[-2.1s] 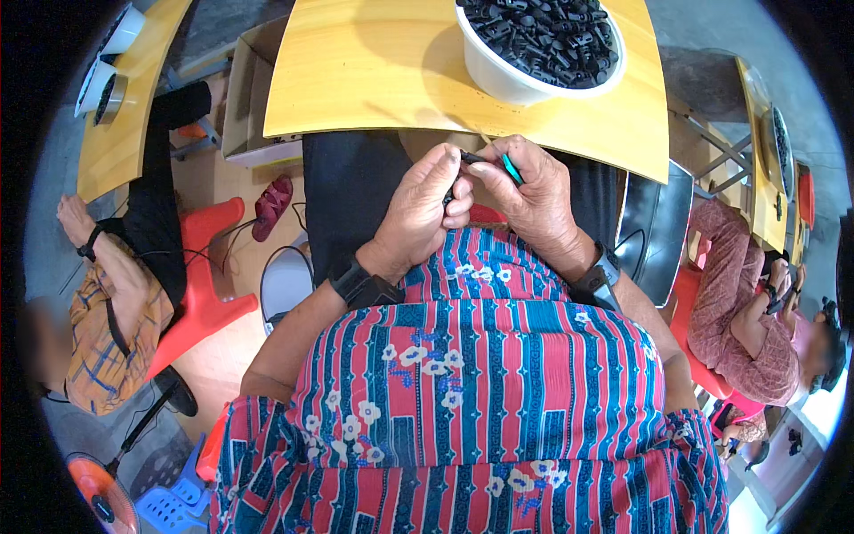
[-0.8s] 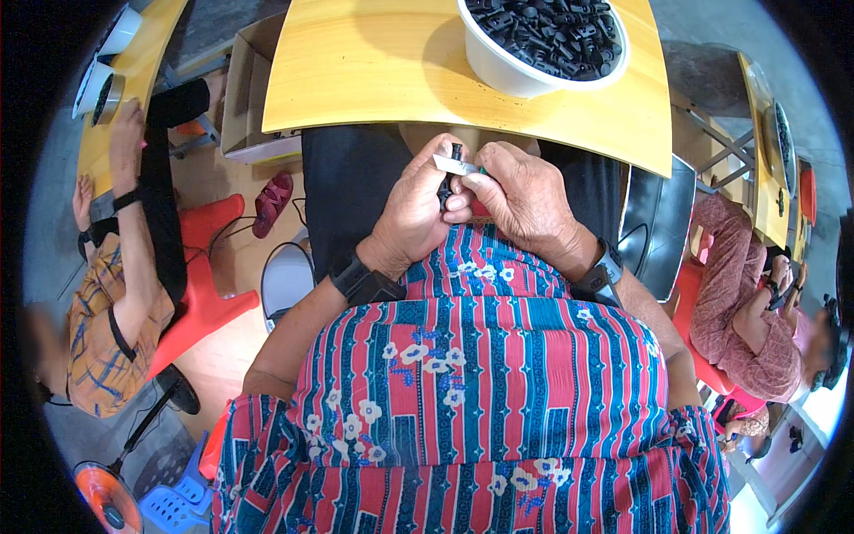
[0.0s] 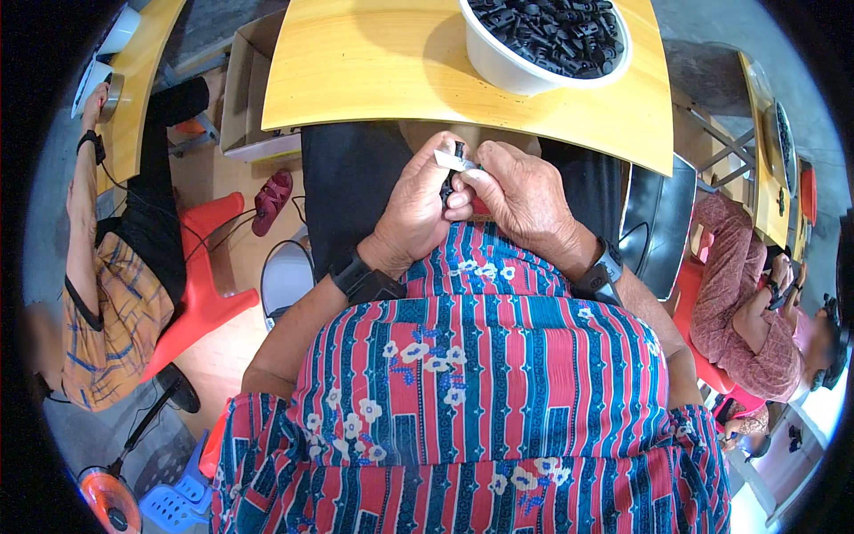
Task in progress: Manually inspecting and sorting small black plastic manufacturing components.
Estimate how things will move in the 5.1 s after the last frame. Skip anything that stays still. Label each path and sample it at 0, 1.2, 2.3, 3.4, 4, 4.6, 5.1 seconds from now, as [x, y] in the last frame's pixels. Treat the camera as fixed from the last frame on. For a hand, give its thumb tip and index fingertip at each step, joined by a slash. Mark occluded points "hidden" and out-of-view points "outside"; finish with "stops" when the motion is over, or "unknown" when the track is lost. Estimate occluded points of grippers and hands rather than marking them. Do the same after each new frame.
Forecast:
green-handled utility knife: [467, 166] [466, 164] [465, 166] [470, 181] [507, 164] [674, 166] [752, 243]
small black plastic part: [459, 151] [457, 150] [456, 152] [444, 161] [448, 156] [487, 164] hidden
handful of black plastic parts: [446, 191] [449, 191] [446, 193] [438, 194] [440, 183] [471, 172] hidden
left hand: [442, 140]/[461, 157] [444, 143]/[458, 160] [443, 144]/[456, 161] [431, 142]/[455, 159] [434, 134]/[455, 151] [494, 144]/[503, 153] [600, 116]/[619, 150]
right hand: [466, 175]/[481, 172] [467, 173]/[479, 169] [463, 175]/[474, 169] [458, 197]/[448, 143] [475, 173]/[476, 157] [653, 141]/[655, 130] [741, 219]/[743, 208]

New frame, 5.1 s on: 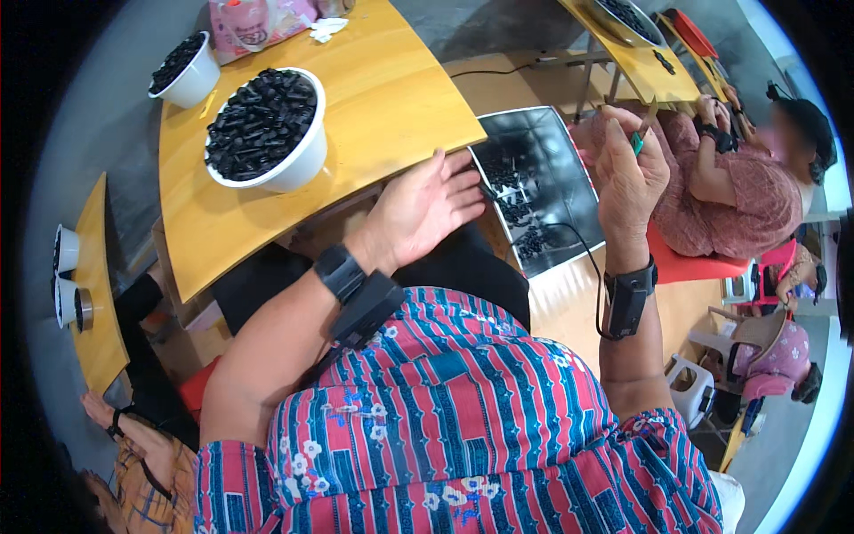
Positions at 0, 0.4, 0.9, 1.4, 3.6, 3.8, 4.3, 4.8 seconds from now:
green-handled utility knife: [639, 136] [543, 101] [388, 95] [379, 90] [375, 214] [375, 216] [373, 217] [376, 225]
left hand: [434, 149]/[475, 162] [374, 226]/[405, 226] [360, 249]/[392, 247] [353, 257]/[383, 253] [350, 250]/[378, 229] [351, 251]/[376, 225] [353, 250]/[370, 246] [339, 246]/[365, 223]
right hand: [612, 126]/[608, 114] [515, 101]/[506, 90] [379, 113]/[366, 89] [375, 111]/[373, 96] [364, 226]/[357, 246] [367, 225]/[359, 249] [363, 234]/[356, 250] [357, 254]/[346, 239]

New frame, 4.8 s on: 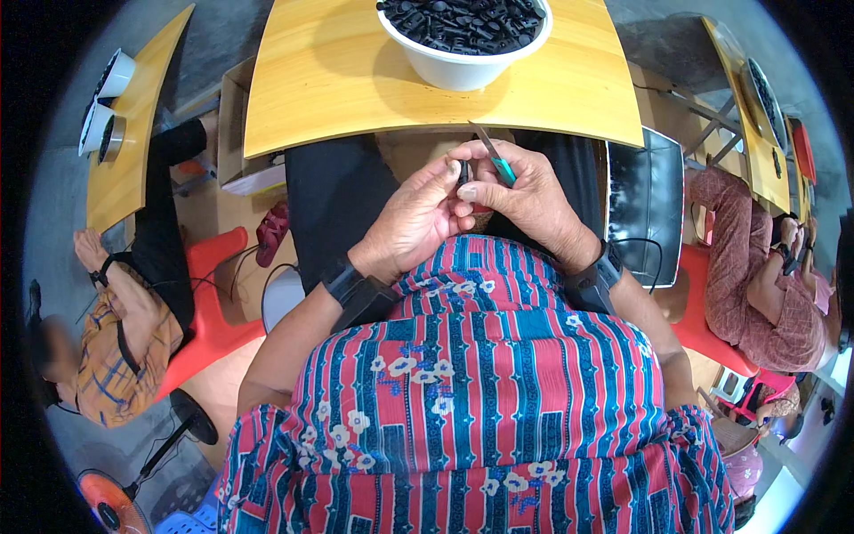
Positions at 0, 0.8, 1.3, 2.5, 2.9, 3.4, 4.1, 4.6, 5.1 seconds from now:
green-handled utility knife: [496, 160] [473, 159] [459, 179] [456, 174] stops
small black plastic part: [463, 174] [447, 165] stops
left hand: [446, 162]/[478, 152] [431, 156]/[455, 164] [435, 157]/[449, 165] [433, 151]/[452, 160] [438, 155]/[452, 165] stops
right hand: [466, 179]/[457, 159] [477, 178]/[475, 175] [457, 194]/[472, 184] [456, 187]/[469, 185] stops

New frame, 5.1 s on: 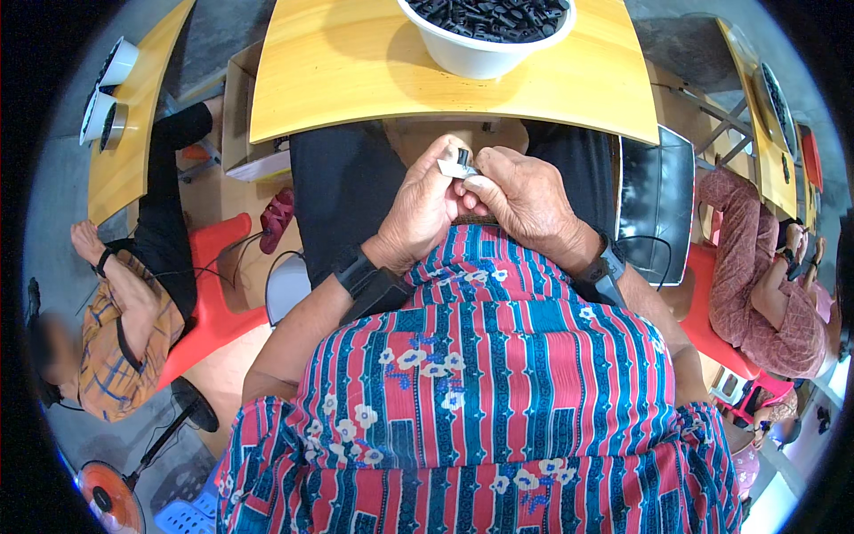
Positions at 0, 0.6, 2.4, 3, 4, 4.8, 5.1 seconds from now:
green-handled utility knife: [468, 172] [470, 170] [469, 172] [468, 169] [478, 191] [502, 171] [479, 172]
right hand: [468, 182]/[482, 181] [469, 181]/[479, 182] [470, 182]/[481, 185] [469, 178]/[478, 184] [468, 206]/[460, 161] [479, 185]/[475, 157] [478, 183]/[490, 180]

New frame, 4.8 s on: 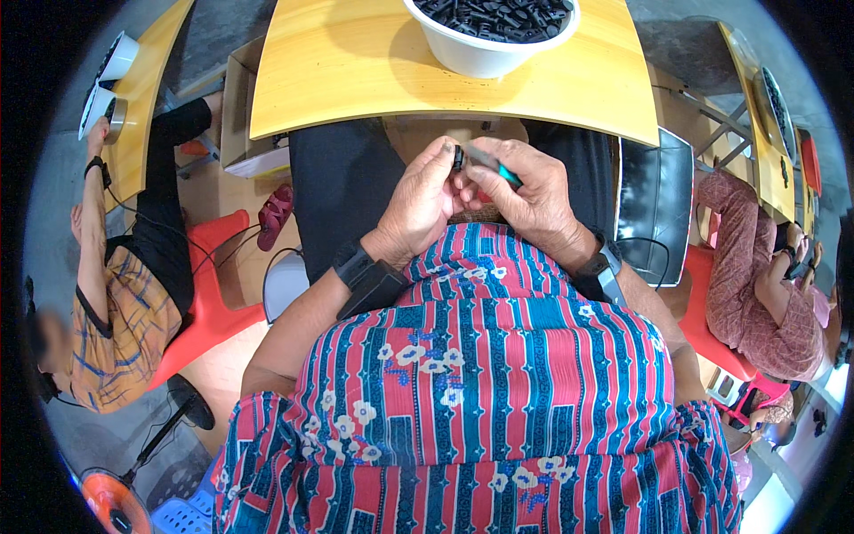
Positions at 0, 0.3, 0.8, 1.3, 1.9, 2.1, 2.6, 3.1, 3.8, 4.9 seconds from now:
green-handled utility knife: [496, 167] [474, 167] [473, 168] [497, 159] [511, 155] [510, 147] [515, 134] [554, 131] [560, 15] [528, 156]
small black plastic part: [458, 158] [461, 150] [461, 153] [460, 156] [475, 153] [475, 158] [478, 149] [469, 173] [455, 198] hidden
left hand: [447, 145]/[465, 160] [446, 138]/[467, 155] [449, 142]/[470, 152] [444, 135]/[471, 148] [454, 146]/[473, 174] [457, 149]/[470, 184] [461, 142]/[474, 177] [461, 160]/[483, 173] [469, 168]/[474, 180] [476, 163]/[480, 160]
right hand: [474, 180]/[470, 152] [473, 178]/[485, 176] [469, 183]/[488, 178] [464, 187]/[478, 143] [485, 157]/[483, 146] [490, 153]/[484, 156] [492, 141]/[476, 141] [522, 136]/[520, 118] [552, 31]/[549, 11] [494, 174]/[491, 152]

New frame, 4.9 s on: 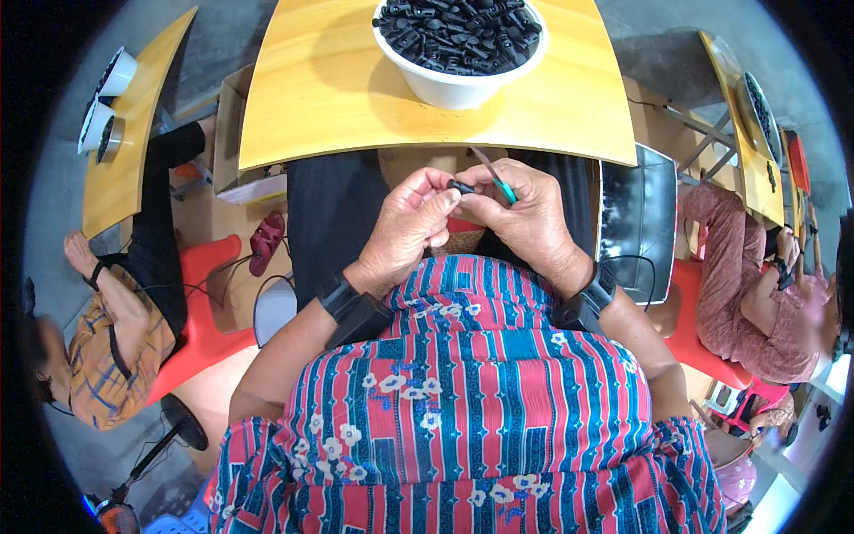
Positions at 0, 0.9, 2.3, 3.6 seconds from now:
green-handled utility knife: [500, 183] [490, 182] [446, 191] [442, 192]
small black plastic part: [460, 187] [452, 188] [439, 178] [435, 181]
left hand: [449, 192]/[454, 189] [444, 181]/[453, 189] [428, 175]/[436, 187] [426, 178]/[432, 188]
right hand: [467, 202]/[464, 181] [455, 209]/[471, 191] [446, 199]/[461, 200] [442, 202]/[456, 202]

